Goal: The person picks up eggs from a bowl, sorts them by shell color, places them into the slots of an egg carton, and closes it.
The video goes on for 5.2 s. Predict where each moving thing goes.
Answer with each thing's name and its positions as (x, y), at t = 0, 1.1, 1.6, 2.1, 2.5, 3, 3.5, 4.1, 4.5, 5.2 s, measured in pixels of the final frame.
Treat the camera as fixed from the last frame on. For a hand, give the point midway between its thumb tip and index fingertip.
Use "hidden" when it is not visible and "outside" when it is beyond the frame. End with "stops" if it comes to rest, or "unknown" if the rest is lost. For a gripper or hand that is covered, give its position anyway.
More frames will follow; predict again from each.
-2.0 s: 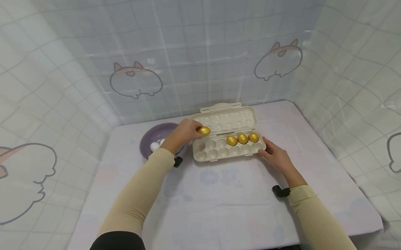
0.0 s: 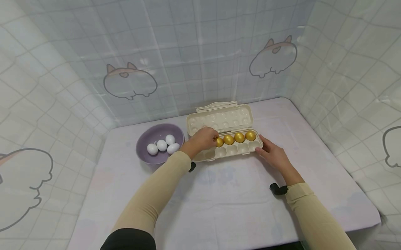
white egg: (170, 140) (170, 140) (170, 140) (173, 138) (173, 137) (170, 135) (170, 130) (180, 125) (191, 124) (207, 125)
left hand: (209, 142) (166, 130) (160, 139) (166, 141) (167, 142) (162, 141) (163, 136) (173, 130) (183, 130) (200, 130)

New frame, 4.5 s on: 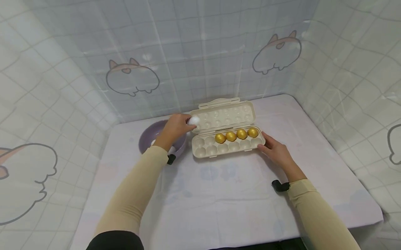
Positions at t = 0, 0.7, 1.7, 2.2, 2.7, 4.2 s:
white egg: (194, 121) (210, 122) (231, 129) (238, 131) (247, 134) (257, 140)
left hand: (186, 127) (203, 127) (224, 132) (232, 135) (241, 138) (249, 139)

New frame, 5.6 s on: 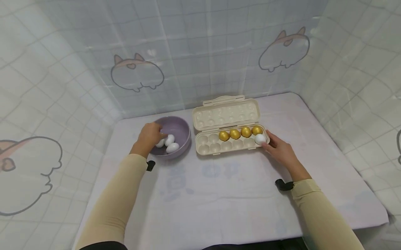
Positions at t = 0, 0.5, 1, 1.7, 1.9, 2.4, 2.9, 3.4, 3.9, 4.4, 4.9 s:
white egg: (160, 143) (161, 142) (160, 140) (169, 124) (176, 122) (195, 120) (212, 122) (229, 126) (244, 133) (251, 138) (253, 140)
left hand: (157, 136) (155, 145) (152, 143) (165, 124) (172, 122) (192, 119) (209, 122) (226, 127) (241, 133) (249, 140) (250, 140)

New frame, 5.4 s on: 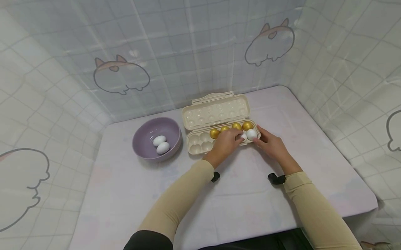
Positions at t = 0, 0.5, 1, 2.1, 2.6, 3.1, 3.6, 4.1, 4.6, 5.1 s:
white egg: (159, 140) (159, 140) (159, 140) (163, 136) (160, 132) (165, 126) (175, 124) (186, 124) (201, 126) (217, 132)
left hand: (239, 137) (216, 126) (155, 122) (157, 139) (153, 133) (159, 128) (169, 126) (179, 126) (196, 129) (212, 134)

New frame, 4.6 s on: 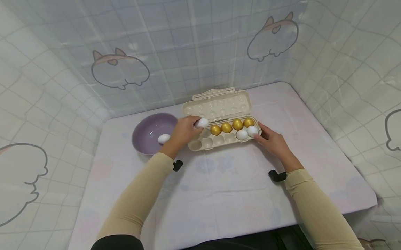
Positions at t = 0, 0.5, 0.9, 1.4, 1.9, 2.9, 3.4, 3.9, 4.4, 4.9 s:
white egg: (202, 123) (218, 129) (227, 133) (231, 136) stops
white egg: (164, 139) (164, 139) (164, 139) (164, 139) (164, 139) (164, 139) (164, 139) (167, 135) (163, 133) (163, 127)
left hand: (196, 125) (213, 131) (223, 135) (226, 136) (227, 137) (184, 122) (155, 133) (161, 137) (157, 134) (156, 127)

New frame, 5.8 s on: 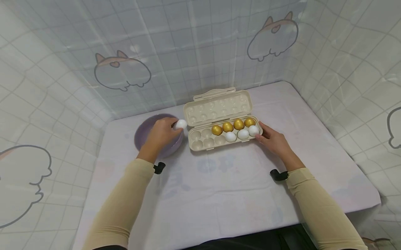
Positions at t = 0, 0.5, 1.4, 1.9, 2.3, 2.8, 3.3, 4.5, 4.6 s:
white egg: (180, 125) (192, 127) (216, 137) (220, 138) stops
left hand: (174, 126) (187, 129) (210, 140) (214, 141) (214, 141) (209, 129) (189, 104) (189, 115) (190, 118)

